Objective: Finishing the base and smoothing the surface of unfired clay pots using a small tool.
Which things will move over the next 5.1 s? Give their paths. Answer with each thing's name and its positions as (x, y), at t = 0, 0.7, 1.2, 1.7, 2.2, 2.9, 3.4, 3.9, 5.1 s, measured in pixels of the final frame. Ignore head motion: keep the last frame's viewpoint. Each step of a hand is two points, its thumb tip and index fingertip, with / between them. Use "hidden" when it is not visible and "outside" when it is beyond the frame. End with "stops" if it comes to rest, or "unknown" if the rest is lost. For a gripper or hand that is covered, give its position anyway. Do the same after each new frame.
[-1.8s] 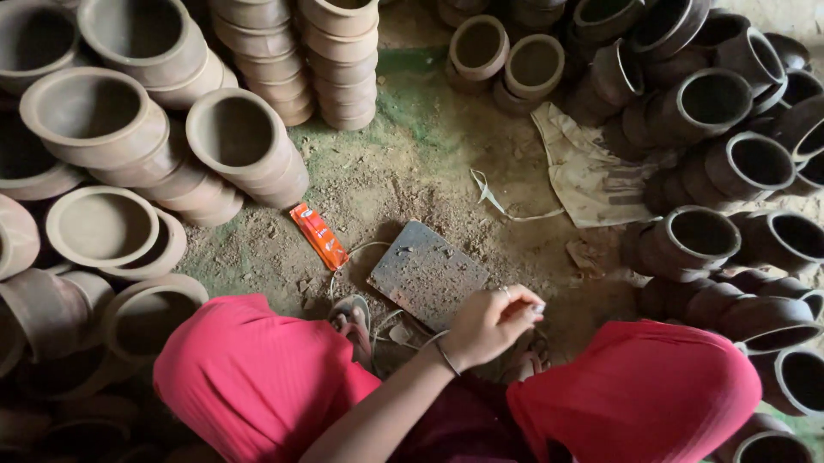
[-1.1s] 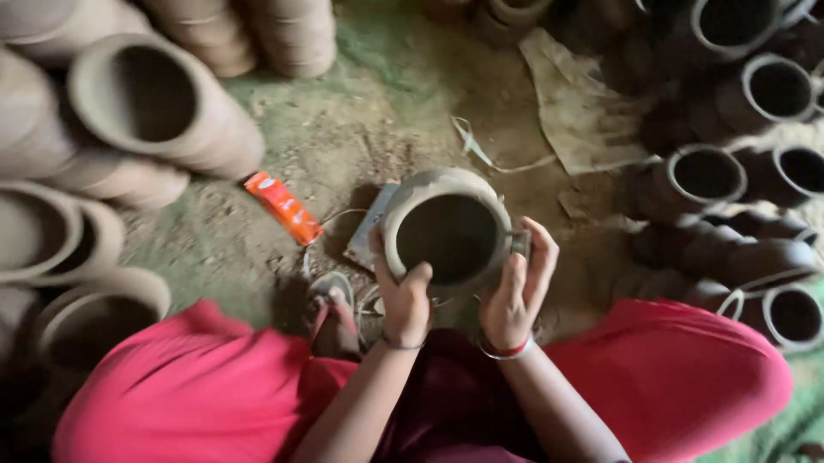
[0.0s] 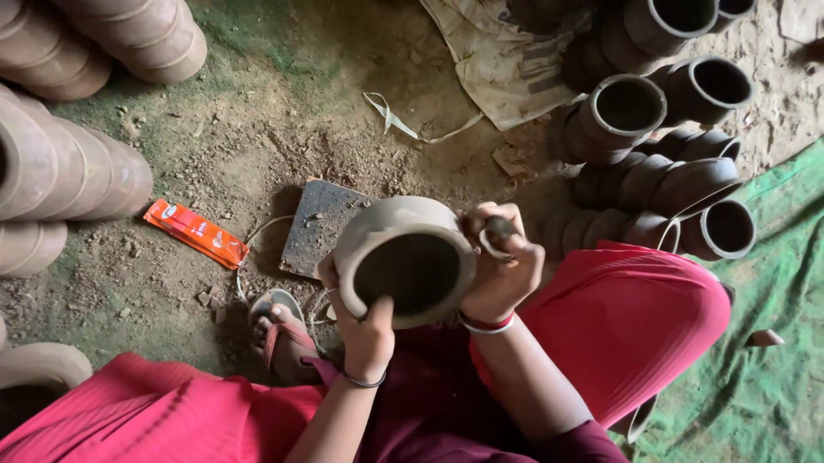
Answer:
small unfired clay pot: (406, 261) (401, 259) (407, 284) (405, 293) (394, 293) (399, 252) (398, 261) (404, 265) (390, 278)
metal ring scraping tool: (498, 239) (478, 243) (467, 263) (475, 227) (439, 272) (482, 225) (464, 243) (465, 251) (452, 258)
left hand: (386, 299)/(338, 250) (386, 299)/(336, 250) (377, 301)/(365, 246) (368, 299)/(371, 245) (369, 296)/(374, 239) (385, 286)/(336, 223) (379, 300)/(331, 240) (378, 296)/(346, 235) (346, 290)/(343, 233)
right hand: (514, 247)/(486, 220) (484, 264)/(465, 223) (452, 277)/(447, 236) (482, 241)/(466, 199) (426, 295)/(416, 251) (448, 250)/(484, 196) (460, 255)/(452, 218) (461, 274)/(463, 234) (443, 274)/(440, 233)

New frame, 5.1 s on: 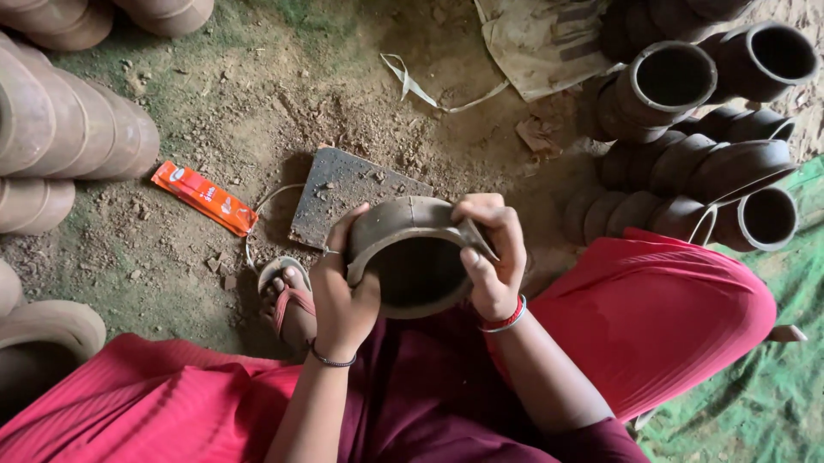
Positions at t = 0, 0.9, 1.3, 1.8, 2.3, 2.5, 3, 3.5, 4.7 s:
small unfired clay pot: (409, 256) (405, 299) (397, 277) (413, 266) (409, 259) (411, 258) (410, 261) (401, 289) (398, 285)
metal ring scraping tool: (478, 239) (415, 281) (444, 247) (460, 252) (477, 212) (468, 225) (466, 241) (425, 222) (414, 274)
left hand: (363, 265)/(362, 206) (389, 273)/(369, 191) (384, 261)/(362, 192) (373, 280)/(374, 219) (364, 277)/(361, 219) (369, 276)/(360, 215) (378, 269)/(355, 202) (414, 262)/(358, 221) (385, 254)/(389, 290)
right hand: (467, 255)/(466, 211) (407, 298)/(394, 263) (428, 269)/(428, 224) (445, 247)/(449, 219) (485, 222)/(463, 185) (454, 237)/(444, 204) (451, 254)/(452, 212) (436, 226)/(413, 217) (421, 276)/(397, 237)

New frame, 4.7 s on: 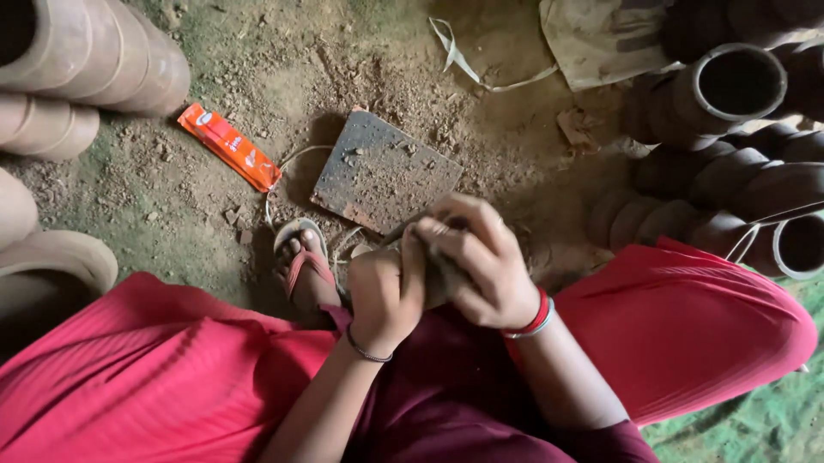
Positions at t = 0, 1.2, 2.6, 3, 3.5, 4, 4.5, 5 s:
small unfired clay pot: (425, 266) (426, 247) (408, 232) (408, 238) (399, 233) (453, 254) (432, 232) (400, 230)
metal ring scraping tool: (447, 257) (502, 256) (444, 266) (466, 296) (443, 284) (509, 196) (459, 265) (471, 294)
left hand: (416, 234)/(414, 270) (407, 233)/(397, 278) (401, 231)/(396, 267) (354, 217)/(359, 265) (323, 211)/(346, 252) (446, 265)/(423, 291) (421, 237)/(418, 271) (353, 219)/(363, 267)
right hand: (453, 260)/(435, 217) (515, 295)/(495, 219) (421, 283)/(443, 222) (447, 306)/(464, 250) (423, 291)/(438, 252) (517, 212)/(502, 166) (438, 276)/(453, 222) (444, 298)/(462, 250)

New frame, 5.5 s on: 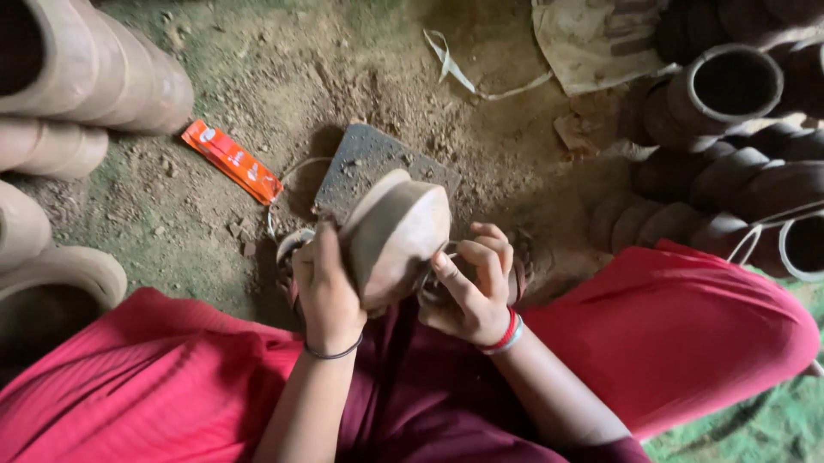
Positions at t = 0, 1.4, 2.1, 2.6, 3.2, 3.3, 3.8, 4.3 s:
small unfired clay pot: (394, 239) (430, 273) (394, 221) (361, 211) (363, 215) (365, 215) (375, 195) (386, 216)
metal ring scraping tool: (442, 279) (453, 303) (487, 247) (425, 273) (411, 276) (417, 279) (383, 297) (441, 219)
left hand: (327, 222)/(352, 263) (387, 249)/(407, 264) (324, 202)/(354, 227) (284, 212)/(308, 212) (279, 216)/(325, 184) (280, 219)/(324, 186) (294, 223)/(336, 190) (311, 216)/(348, 189)
right hand: (416, 298)/(435, 258) (433, 311)/(458, 256) (467, 274)/(477, 222) (399, 288)/(434, 229) (380, 297)/(435, 241) (392, 297)/(441, 235) (364, 322)/(403, 259) (419, 248)/(458, 182)

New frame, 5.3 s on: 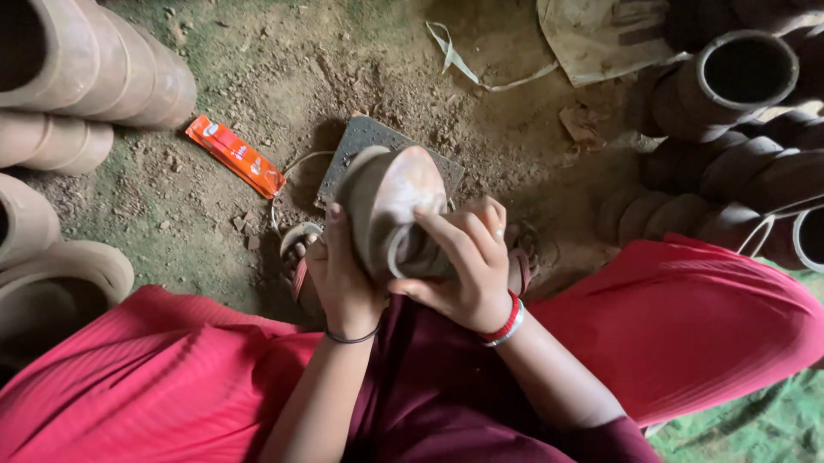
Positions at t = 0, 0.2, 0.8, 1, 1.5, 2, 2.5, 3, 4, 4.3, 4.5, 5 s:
small unfired clay pot: (391, 213) (370, 207) (371, 213) (333, 211) (368, 232) (362, 224) (375, 232) (374, 222) (344, 207) (411, 222) (459, 243) (466, 249)
metal ring scraping tool: (415, 252) (403, 278) (432, 206) (421, 249) (456, 216) (468, 248) (437, 267) (410, 280) (410, 298) hidden hidden hidden
left hand: (326, 214)/(369, 206) (294, 210)/(339, 191) (305, 244)/(329, 247) (250, 234)/(283, 192) (281, 229)/(336, 186) (294, 233)/(332, 199) (331, 254)/(316, 240) (309, 227)/(339, 216) (270, 225)/(308, 184) (359, 252)/(378, 239) (473, 292)/(461, 297) (485, 292)/(478, 295)
right hand: (390, 292)/(426, 213) (385, 303)/(409, 249) (416, 254)/(439, 160) (404, 283)/(431, 208) (443, 254)/(474, 173) (459, 281)/(483, 212) (422, 283)/(464, 228) (384, 296)/(435, 239) (397, 327)/(412, 260) (497, 202)/(470, 183) (496, 210)/(463, 202) (489, 212)/(459, 200)

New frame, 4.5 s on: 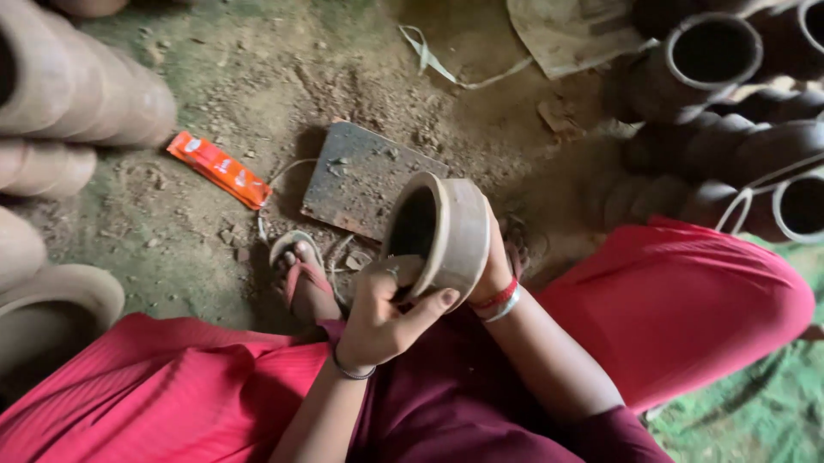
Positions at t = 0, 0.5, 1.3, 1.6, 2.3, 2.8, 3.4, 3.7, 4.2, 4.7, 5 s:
small unfired clay pot: (435, 240) (441, 247) (414, 249) (417, 246) (438, 264) (399, 247) (430, 258) (433, 262) (382, 257) (427, 275) (432, 265)
metal ring scraping tool: hidden hidden (431, 279) (434, 281) (453, 185) (430, 260) (441, 214) (446, 195) (421, 261) (422, 205) (458, 198)
left hand: (449, 289)/(438, 295) (457, 288)/(452, 292) (393, 266)/(399, 265) (389, 275)/(387, 268) (454, 307)/(441, 315) (380, 282)/(412, 267) (460, 301)/(454, 299) (478, 313)/(461, 307) (292, 263)/(315, 238) (454, 310)/(450, 318) (439, 290)/(430, 306)
right hand: (472, 206)/(439, 200) (465, 209)/(434, 198) (419, 308)/(419, 241) (428, 316)/(414, 250) (469, 194)/(432, 177) (422, 291)/(423, 220) (450, 211)/(428, 198) (460, 209)/(428, 178) (409, 326)/(387, 292) (446, 203)/(410, 198) (478, 206)/(445, 181)

